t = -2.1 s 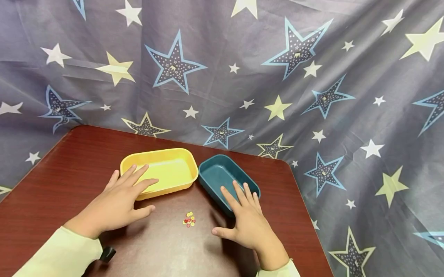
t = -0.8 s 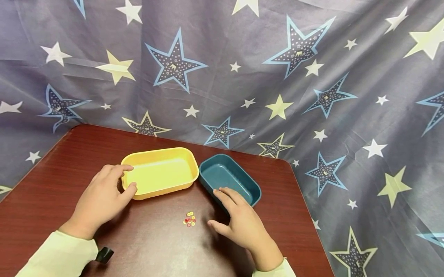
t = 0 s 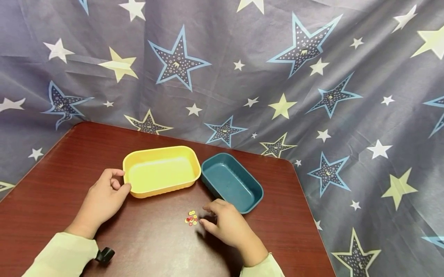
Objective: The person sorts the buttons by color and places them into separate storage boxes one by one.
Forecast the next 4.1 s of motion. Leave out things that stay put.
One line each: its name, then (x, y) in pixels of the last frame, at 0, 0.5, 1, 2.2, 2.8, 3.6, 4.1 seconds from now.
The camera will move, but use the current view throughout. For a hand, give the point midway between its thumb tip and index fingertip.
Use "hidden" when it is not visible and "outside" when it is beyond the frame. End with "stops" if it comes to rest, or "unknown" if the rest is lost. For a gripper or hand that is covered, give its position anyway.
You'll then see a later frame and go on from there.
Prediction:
small yellow button: (195, 217) hidden hidden hidden (191, 209) (190, 173) (181, 161)
small yellow button: (187, 221) (187, 221) (187, 221) (140, 237) (117, 244) stops
left hand: (124, 177) (124, 180) (125, 185) stops
right hand: (198, 214) (192, 217) (192, 216) (190, 219) (191, 212) (187, 176) (177, 162)

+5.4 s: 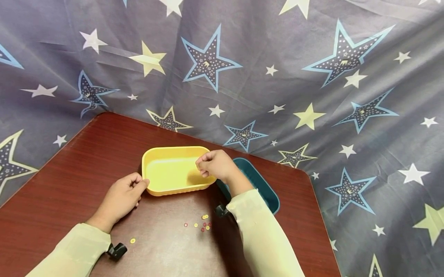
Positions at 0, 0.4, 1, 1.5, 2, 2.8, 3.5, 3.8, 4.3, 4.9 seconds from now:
right hand: (193, 166) (192, 172) (173, 196) (147, 224) (135, 239) (130, 244) (132, 245) stops

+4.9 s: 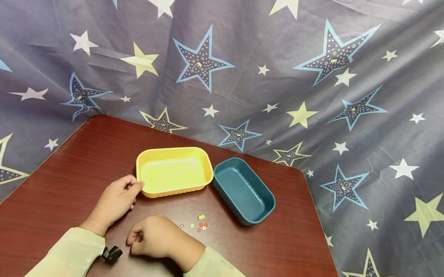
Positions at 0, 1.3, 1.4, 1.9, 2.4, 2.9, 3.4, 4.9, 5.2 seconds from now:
right hand: (130, 246) (186, 169) (186, 166) (186, 162) (187, 163) (188, 165) (194, 181) (196, 216) (196, 218)

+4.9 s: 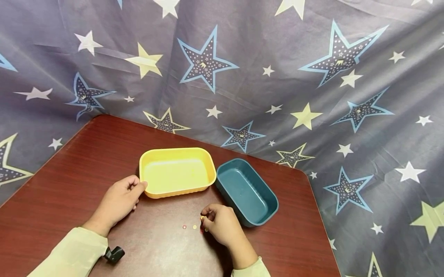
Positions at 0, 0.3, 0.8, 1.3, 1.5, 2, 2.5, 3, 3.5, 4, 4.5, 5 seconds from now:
small yellow button: (202, 218) (202, 218) (201, 218) (201, 218) (201, 218) (203, 214) (206, 203) (209, 186) (207, 167) (203, 161) hidden hidden
right hand: (199, 218) (198, 220) (199, 220) (199, 219) (199, 219) (200, 214) (203, 203) (205, 185) (203, 168) (199, 163) stops

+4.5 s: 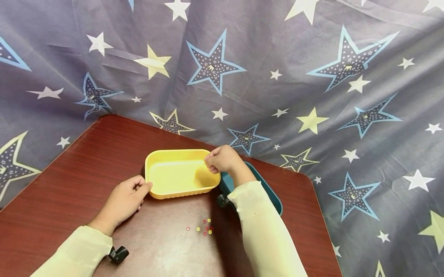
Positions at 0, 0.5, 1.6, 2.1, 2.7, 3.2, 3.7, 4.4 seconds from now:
right hand: (201, 163) (203, 163) (210, 200) (207, 218) (206, 219) (207, 221) stops

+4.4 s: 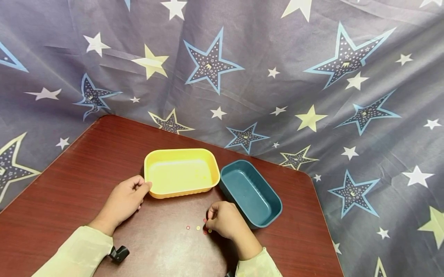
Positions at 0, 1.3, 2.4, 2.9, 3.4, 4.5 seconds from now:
small yellow button: hidden (211, 198) (210, 165) (207, 162) hidden hidden
right hand: (206, 222) (208, 197) (207, 167) (204, 166) (202, 166) (213, 182)

